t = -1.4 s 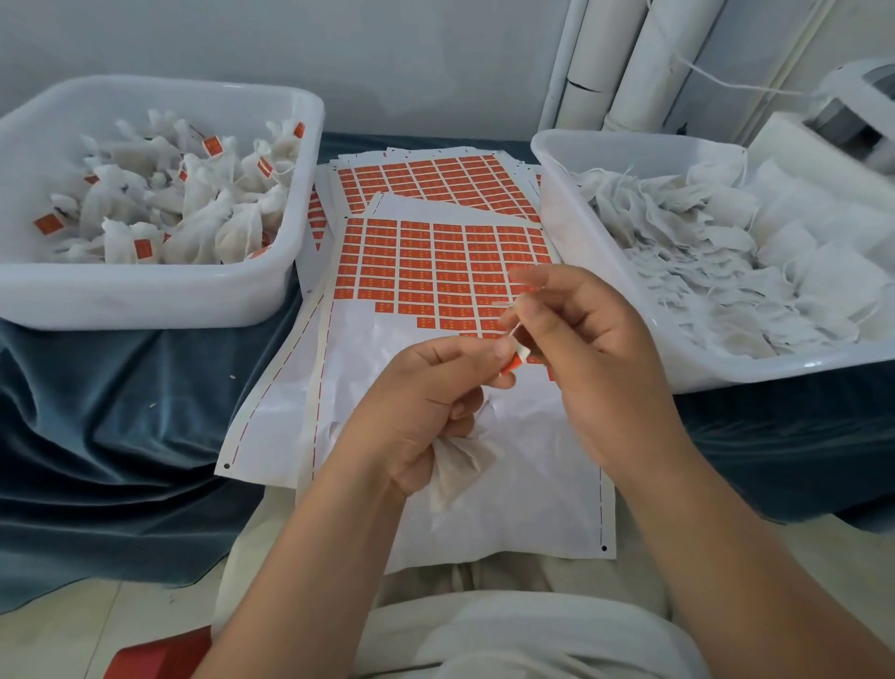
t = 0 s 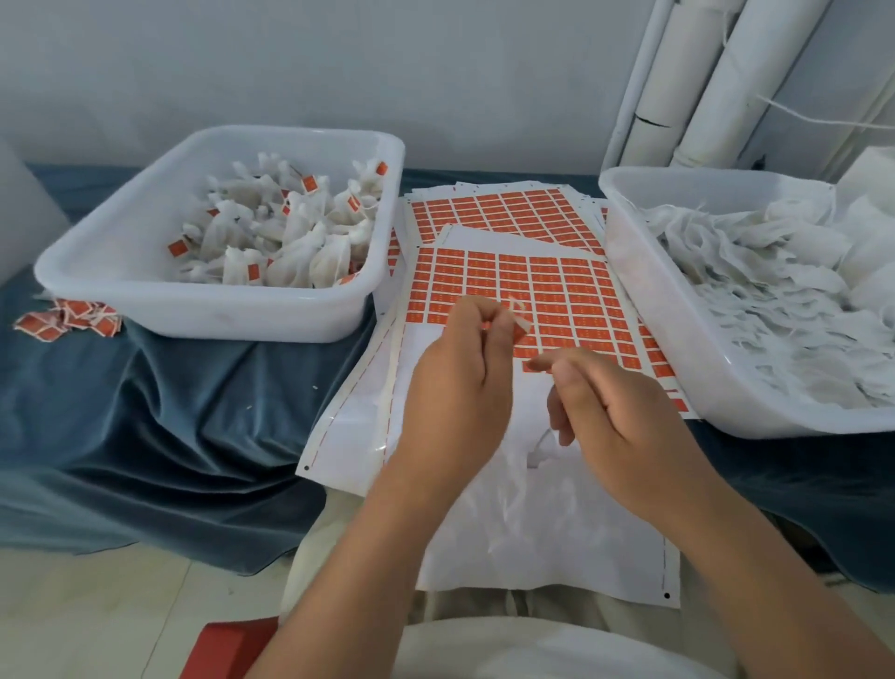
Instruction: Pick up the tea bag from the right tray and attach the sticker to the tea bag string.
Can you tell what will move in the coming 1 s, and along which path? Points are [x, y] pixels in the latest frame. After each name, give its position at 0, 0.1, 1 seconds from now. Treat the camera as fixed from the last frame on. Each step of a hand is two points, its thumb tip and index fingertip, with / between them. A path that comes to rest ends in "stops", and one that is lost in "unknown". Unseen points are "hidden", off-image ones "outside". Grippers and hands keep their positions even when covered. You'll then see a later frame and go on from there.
white tea bag with string and orange sticker: [513, 325] [481, 309] [302, 219]
left hand: [507, 309]/[514, 325] [452, 255]/[467, 275] [320, 163]/[309, 183]
right hand: [555, 371]/[535, 390] [556, 373]/[521, 389] [541, 413]/[527, 441]

